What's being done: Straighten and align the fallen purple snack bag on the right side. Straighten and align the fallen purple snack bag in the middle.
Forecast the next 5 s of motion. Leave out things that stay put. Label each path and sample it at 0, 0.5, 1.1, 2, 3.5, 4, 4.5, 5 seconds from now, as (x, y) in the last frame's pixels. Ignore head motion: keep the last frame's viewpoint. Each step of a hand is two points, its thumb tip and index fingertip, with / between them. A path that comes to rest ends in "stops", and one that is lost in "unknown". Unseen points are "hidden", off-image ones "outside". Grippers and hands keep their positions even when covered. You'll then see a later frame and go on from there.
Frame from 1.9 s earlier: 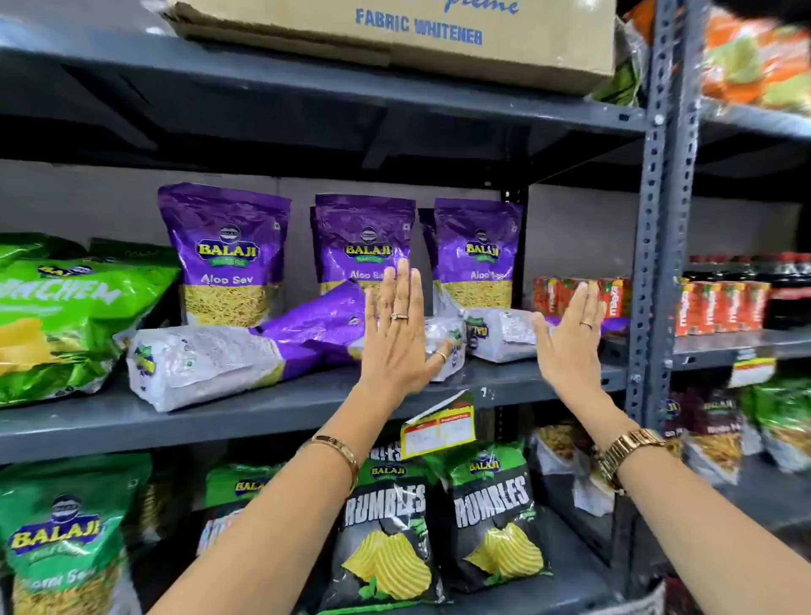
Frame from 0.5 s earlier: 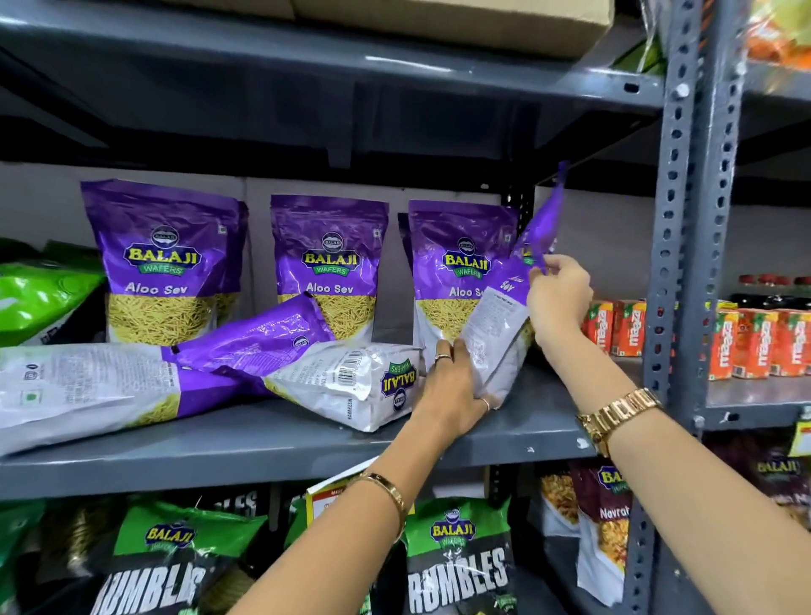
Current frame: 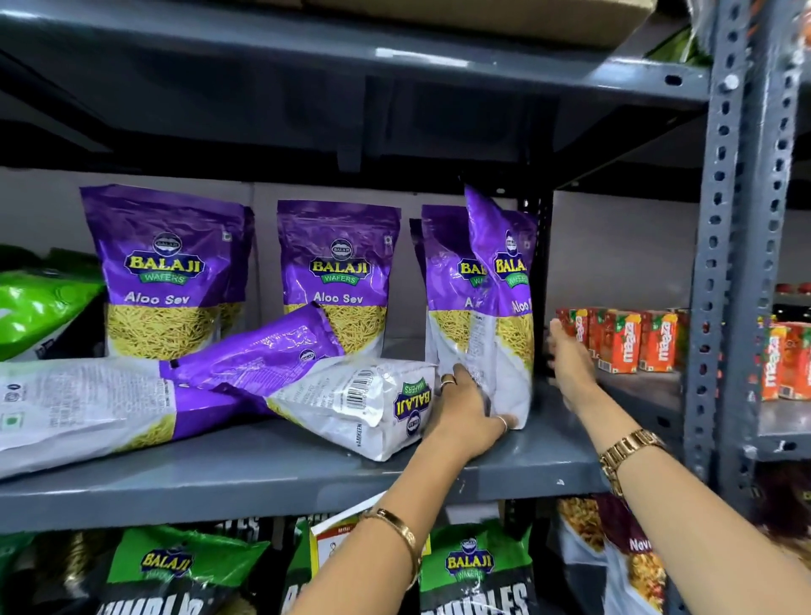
purple Aloo Sev snack bag: (503, 308) (504, 305) (511, 304) (539, 307) stops
purple Aloo Sev snack bag: (317, 380) (317, 380) (317, 380) (317, 380) (334, 372) (346, 342) (375, 301) (376, 301)
left hand: (516, 420)/(459, 370) (497, 413)/(448, 358) (490, 402)/(446, 357) (511, 438)/(475, 381) (389, 406)/(284, 383) (374, 424)/(303, 335) (291, 416)/(296, 312) (333, 390)/(278, 351)
right hand: (550, 321)/(538, 341) (541, 327)/(508, 336) (567, 330)/(533, 336) (592, 360)/(574, 376) (391, 343)/(406, 353) (399, 356)/(398, 362) (385, 401)/(397, 367) (429, 329)/(405, 342)

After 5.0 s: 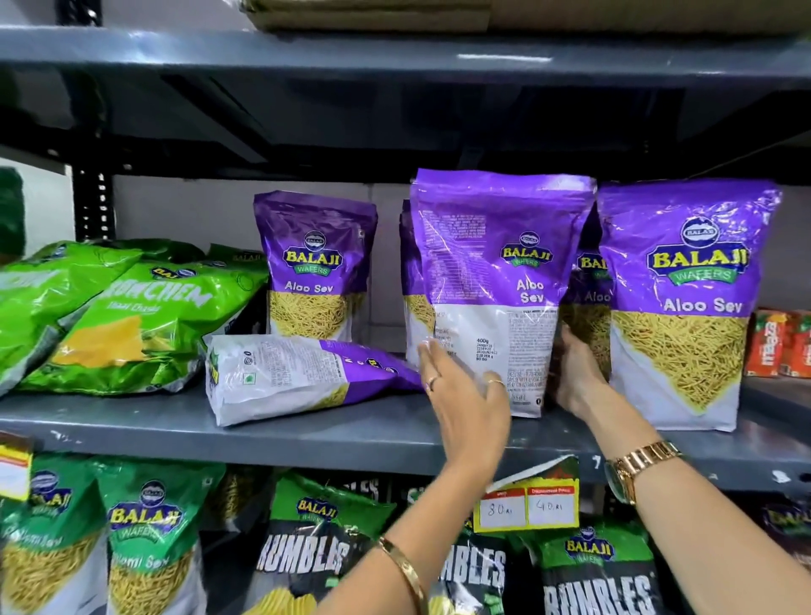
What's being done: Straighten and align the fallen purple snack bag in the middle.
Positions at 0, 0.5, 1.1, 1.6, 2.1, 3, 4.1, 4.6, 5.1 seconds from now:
purple Aloo Sev snack bag: (494, 294) (496, 294) (478, 303) (475, 299) (478, 298) (474, 297) (474, 301) (469, 293) (470, 294)
left hand: (484, 373)/(431, 336) (501, 350)/(461, 345) (447, 324)/(476, 339) (506, 374)/(446, 322) (458, 355)/(440, 324) (445, 364)/(424, 341) (464, 389)/(428, 350) (461, 391)/(427, 353) (430, 357)/(405, 333)
right hand: (556, 322)/(527, 333) (547, 321)/(514, 329) (502, 348)/(525, 369) (515, 329)/(505, 329) (485, 367)/(508, 341) (489, 390)/(509, 354) (480, 184)/(490, 166) (482, 153)/(485, 149) (492, 244)/(493, 212)

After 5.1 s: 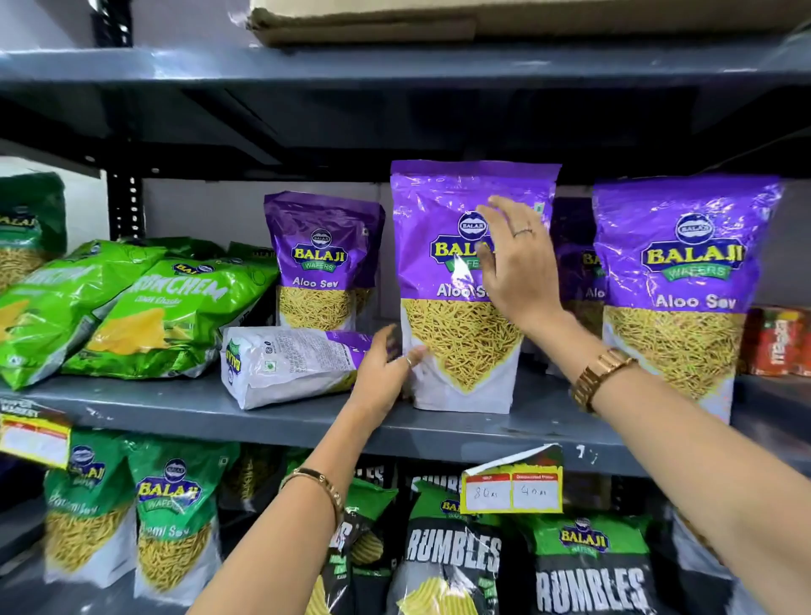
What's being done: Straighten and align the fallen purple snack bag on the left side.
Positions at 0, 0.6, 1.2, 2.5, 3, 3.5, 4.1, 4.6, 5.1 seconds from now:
purple Aloo Sev snack bag: (300, 364) (300, 364) (290, 358) (274, 286) (293, 282) (297, 281) (305, 282) (302, 279) (288, 278)
left hand: (426, 349)/(404, 327) (317, 374)/(305, 320) (306, 381)/(274, 316) (286, 374)/(267, 350) (291, 375)/(260, 326) (278, 358)/(259, 320) (272, 346)/(268, 346) (266, 351)/(247, 361) (270, 347)/(252, 311)
right hand: (484, 241)/(486, 210) (393, 335)/(386, 308) (326, 347)/(390, 356) (300, 263)/(294, 263) (328, 290)/(312, 309) (347, 292)/(333, 301) (343, 296)/(316, 326) (343, 306)/(345, 335) (332, 330)/(352, 311)

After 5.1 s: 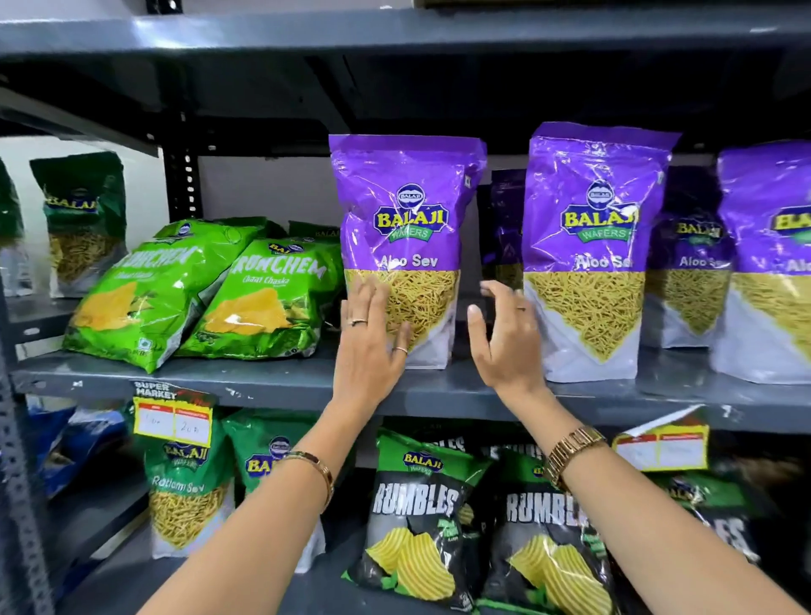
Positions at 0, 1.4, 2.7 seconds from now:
purple Aloo Sev snack bag: (769, 262) (769, 262) outside
purple Aloo Sev snack bag: (590, 256) (578, 256) (572, 256)
left hand: (404, 322)/(382, 287) (554, 355)/(523, 322) (749, 359)/(713, 309)
right hand: (475, 303)/(485, 285) (625, 294)/(664, 274) outside

